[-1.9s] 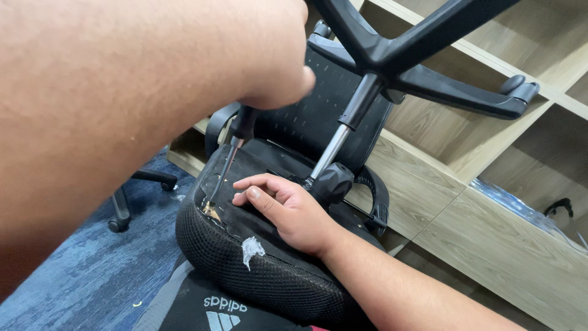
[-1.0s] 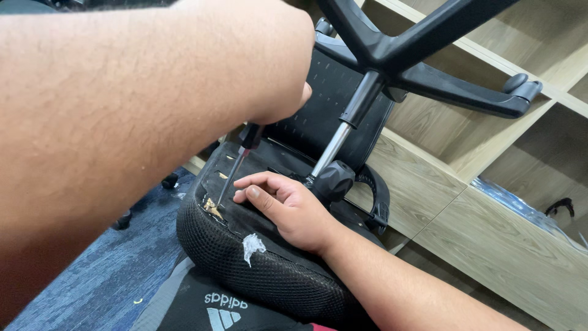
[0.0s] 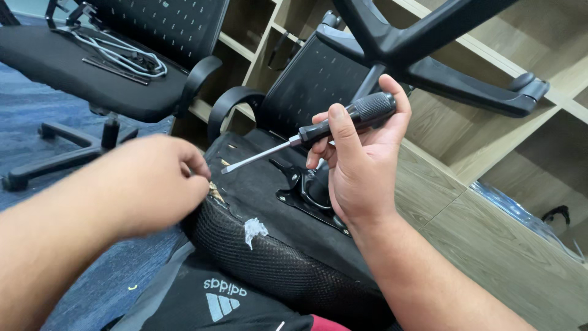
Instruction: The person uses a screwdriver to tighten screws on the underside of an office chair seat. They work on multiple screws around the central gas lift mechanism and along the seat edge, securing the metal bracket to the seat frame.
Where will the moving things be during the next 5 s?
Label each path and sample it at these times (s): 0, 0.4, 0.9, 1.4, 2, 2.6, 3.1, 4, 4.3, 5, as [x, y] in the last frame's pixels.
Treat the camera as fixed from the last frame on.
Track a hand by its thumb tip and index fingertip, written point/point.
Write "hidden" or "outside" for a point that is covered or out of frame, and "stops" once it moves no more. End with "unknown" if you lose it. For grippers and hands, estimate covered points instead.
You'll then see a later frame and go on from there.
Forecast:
black-handled flathead screwdriver: [311, 134] [303, 142] [301, 142] [288, 126] [272, 108] [272, 107] [269, 107] [274, 111] stops
left hand: [202, 182]/[204, 185] [208, 195]/[210, 194] [202, 194]/[209, 190] [205, 201]/[218, 189] [197, 192]/[217, 169] [200, 198]/[210, 152] [214, 207]/[197, 140] [216, 207]/[204, 139] stops
right hand: [338, 110]/[379, 75] [325, 117]/[363, 82] [324, 119]/[358, 89] [303, 95]/[334, 60] [305, 32]/[299, 23] [322, 43]/[317, 10] [316, 49]/[320, 21] [312, 41]/[319, 23] [310, 35]/[312, 20] [315, 36]/[319, 18]

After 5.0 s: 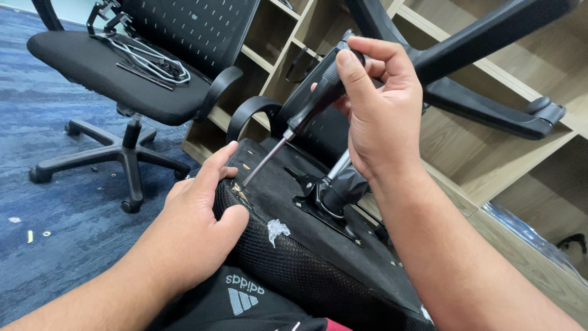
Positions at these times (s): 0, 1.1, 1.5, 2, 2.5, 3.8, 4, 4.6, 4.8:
left hand: [237, 211]/[228, 147] [250, 210]/[230, 148] [202, 182]/[218, 173] [214, 169]/[247, 167] [216, 156]/[254, 157] [199, 161]/[227, 171] stops
right hand: [345, 55]/[349, 39] [347, 58]/[366, 38] [343, 69]/[352, 52] [335, 73]/[345, 53] [360, 73]/[356, 57] [357, 70]/[353, 63] [361, 77]/[354, 62] [356, 75]/[350, 64] [365, 76]/[355, 64]

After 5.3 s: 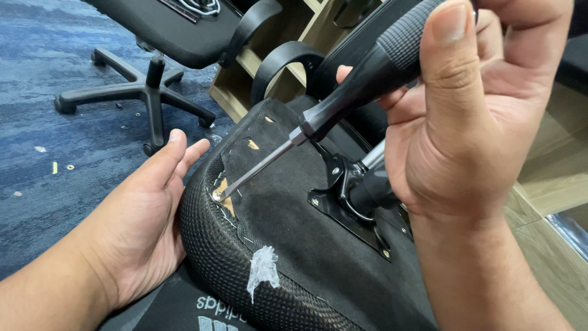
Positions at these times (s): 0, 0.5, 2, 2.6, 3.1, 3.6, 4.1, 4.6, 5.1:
black-handled flathead screwdriver: [320, 119] [318, 116] [338, 116] [328, 121] [309, 101] [319, 116] [311, 108] [326, 112] [320, 118]
left hand: [176, 132]/[222, 147] [176, 131]/[218, 147] [185, 132]/[225, 148] [184, 132]/[223, 150] [190, 136]/[229, 151] [189, 138]/[228, 151] [220, 110]/[248, 117] [308, 135]/[305, 104] [263, 173]/[259, 164]
right hand: [464, 19]/[455, 17] [469, 44]/[465, 15] [425, 43]/outside [402, 45]/outside [388, 18]/outside [429, 17]/outside [445, 29]/[418, 6] [413, 67]/outside [416, 73]/outside

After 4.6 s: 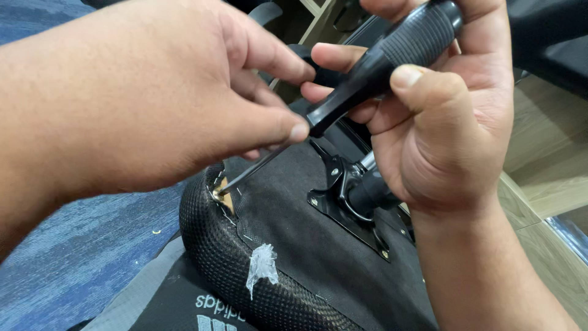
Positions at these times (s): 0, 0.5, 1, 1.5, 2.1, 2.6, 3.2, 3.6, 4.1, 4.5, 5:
black-handled flathead screwdriver: [325, 114] [320, 119] [298, 112] [312, 93] [391, 38] [316, 108] [258, 101] [267, 102] [268, 105] [260, 100] [255, 101]
left hand: [308, 135]/[305, 106] [264, 173]/[260, 164] [257, 173]/[267, 177] [332, 107]/[310, 41] [383, 94]/[340, 42] [312, 36]/outside [311, 34]/[291, 10] [341, 44]/[327, 8] [351, 49]/[336, 26] [338, 34]/[313, 12] [371, 60]/outside
right hand: [409, 70]/outside [412, 77]/outside [369, 37]/outside [357, 29]/outside [443, 12]/outside [335, 149]/[316, 106] [277, 212]/[256, 193] [277, 212]/[253, 200] [279, 210]/[256, 202] [279, 208]/[257, 202] [275, 212]/[254, 205]

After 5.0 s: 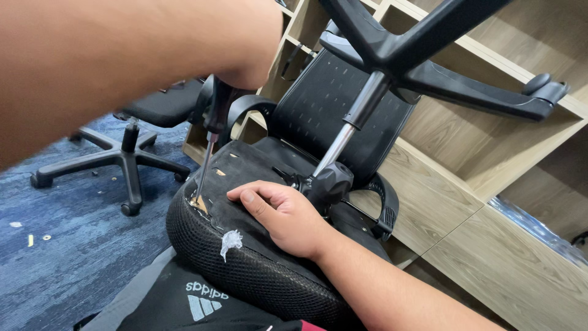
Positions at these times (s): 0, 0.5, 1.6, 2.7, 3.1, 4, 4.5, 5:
black-handled flathead screwdriver: [216, 122] [249, 134] hidden [413, 183] [409, 176] [400, 163] [400, 155] [397, 148]
left hand: [287, 83]/[268, 49] [293, 110]/[282, 91] [314, 186]/[355, 164] [342, 189]/[331, 157] [348, 186]/[326, 167] [347, 188]/[327, 157] stops
right hand: [243, 197]/[230, 199] [243, 200]/[231, 201] [290, 176]/[324, 144] [423, 181]/[434, 181] [420, 177]/[450, 172] [411, 162]/[456, 143] [434, 144]/[449, 133] [426, 136]/[441, 120]

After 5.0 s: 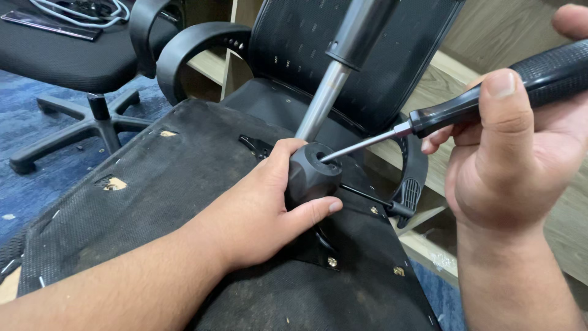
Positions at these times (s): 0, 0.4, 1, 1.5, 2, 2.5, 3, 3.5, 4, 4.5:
black-handled flathead screwdriver: [430, 120] [423, 122] [424, 127] [412, 132] [409, 135] [406, 136] [405, 146] [406, 148] [402, 145] [406, 143]
black office chair with torn seat fabric: [291, 182] [291, 182] [291, 182] [284, 192] [282, 197] [281, 204] stops
left hand: [335, 206]/[305, 146] [333, 207]/[305, 145] [326, 216]/[297, 152] [337, 175]/[327, 175] [334, 168]/[323, 173] [331, 172]/[317, 176] stops
right hand: [502, 91]/[542, 43] [551, 98]/[534, 66] [532, 58]/[554, 31] [496, 77]/[520, 47] [480, 71]/[501, 55] [483, 78]/[493, 70] [487, 91]/[504, 75] [512, 109]/[520, 80] [500, 113]/[504, 75] [503, 101]/[505, 85]

